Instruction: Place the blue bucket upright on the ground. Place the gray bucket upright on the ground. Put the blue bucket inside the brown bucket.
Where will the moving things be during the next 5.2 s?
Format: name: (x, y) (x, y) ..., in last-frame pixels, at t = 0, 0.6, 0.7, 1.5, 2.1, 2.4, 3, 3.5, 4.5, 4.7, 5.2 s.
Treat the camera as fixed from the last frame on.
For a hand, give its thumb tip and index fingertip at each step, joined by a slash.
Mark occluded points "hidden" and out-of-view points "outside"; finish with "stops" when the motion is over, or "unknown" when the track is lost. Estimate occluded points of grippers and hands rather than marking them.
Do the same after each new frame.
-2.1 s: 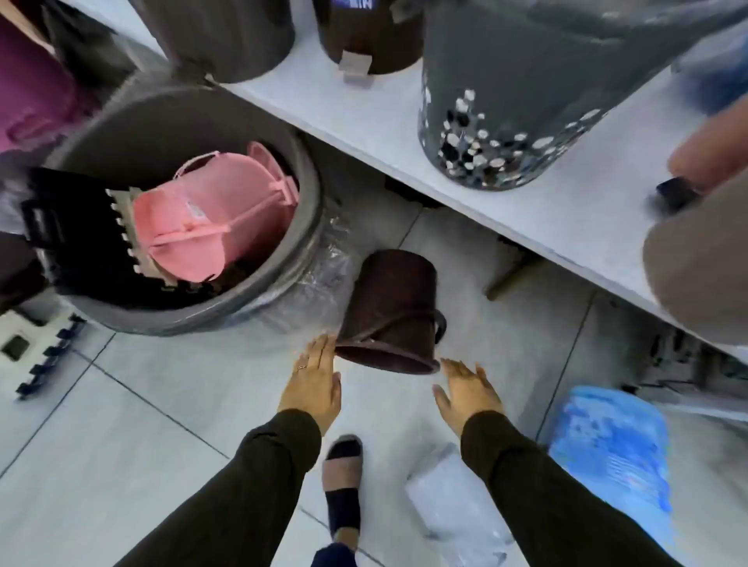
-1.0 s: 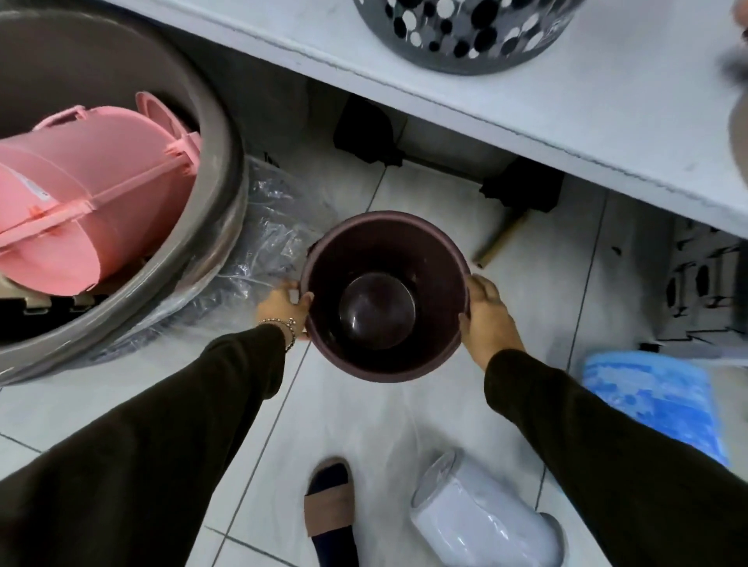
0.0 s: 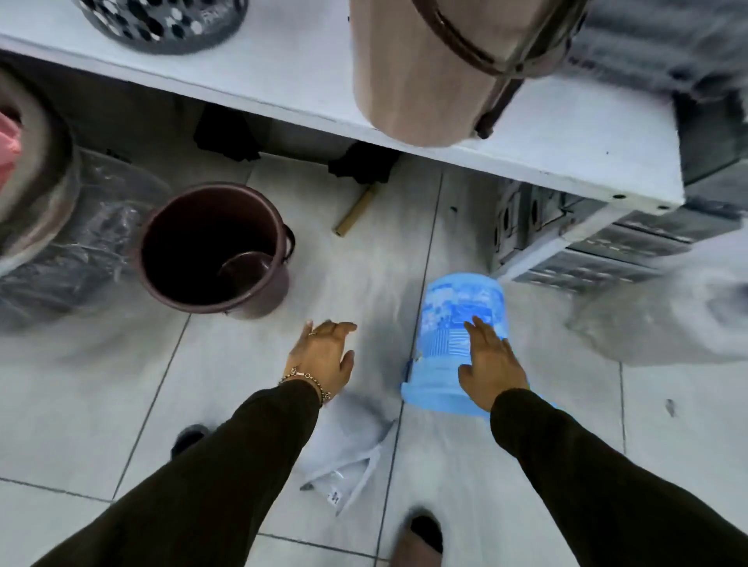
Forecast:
blue patterned bucket: (453, 341) (473, 344) (480, 348) (480, 314) (480, 314) (480, 314) (480, 314) (480, 314) (370, 315) (259, 275) (155, 234)
small light gray bucket: (345, 447) (345, 447) (345, 447) (345, 447) (345, 447) (324, 450) (325, 434) (320, 444) stops
left hand: (355, 352)/(359, 324) (445, 366)/(446, 351) (447, 338)/(446, 324) (427, 328)/(408, 308) (348, 498)/(326, 483) (338, 526)/(330, 507) (278, 479)/(268, 469) (344, 397)/(329, 376) (279, 359)/(260, 322) (138, 342)/(105, 307) (57, 288)/(25, 265)
right hand: (471, 371)/(474, 327) (530, 372)/(534, 363) (544, 341)/(548, 326) (526, 350)/(537, 318) (406, 444)/(388, 417) (373, 465)/(377, 450) (372, 463)/(374, 418) (487, 396)/(467, 418) (424, 386)/(439, 352) (321, 341)/(353, 298) (206, 269)/(254, 238)

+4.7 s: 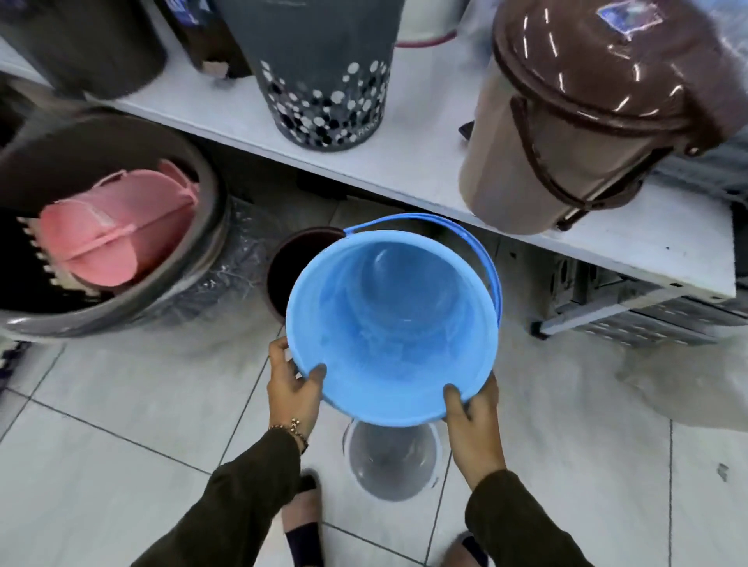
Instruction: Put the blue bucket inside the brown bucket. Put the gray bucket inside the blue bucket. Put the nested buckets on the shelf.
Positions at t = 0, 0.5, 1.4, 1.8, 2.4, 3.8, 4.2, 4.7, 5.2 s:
brown bucket: (294, 267) (294, 267) (294, 267) (294, 267) (294, 267) hidden hidden (296, 285) outside
blue patterned bucket: (393, 326) (306, 280) (314, 297) (314, 297) (314, 297) (313, 296) (303, 302) (209, 287) hidden
small light gray bucket: (393, 458) (393, 458) (393, 458) (395, 448) (415, 405) (317, 302) (309, 305) (234, 294) hidden
left hand: (319, 368)/(301, 341) (250, 318)/(232, 300) (308, 381)/(298, 364) (363, 450)/(347, 428) (368, 420)/(359, 389) (275, 310)/(266, 312) (262, 320)/(252, 319) (109, 302)/(114, 287) unknown
right hand: (446, 385)/(465, 353) (346, 313)/(379, 292) (397, 399)/(423, 385) (431, 472)/(450, 459) (464, 439)/(466, 433) (331, 322)/(347, 323) (327, 333)/(348, 321) (254, 361)/(315, 323) unknown

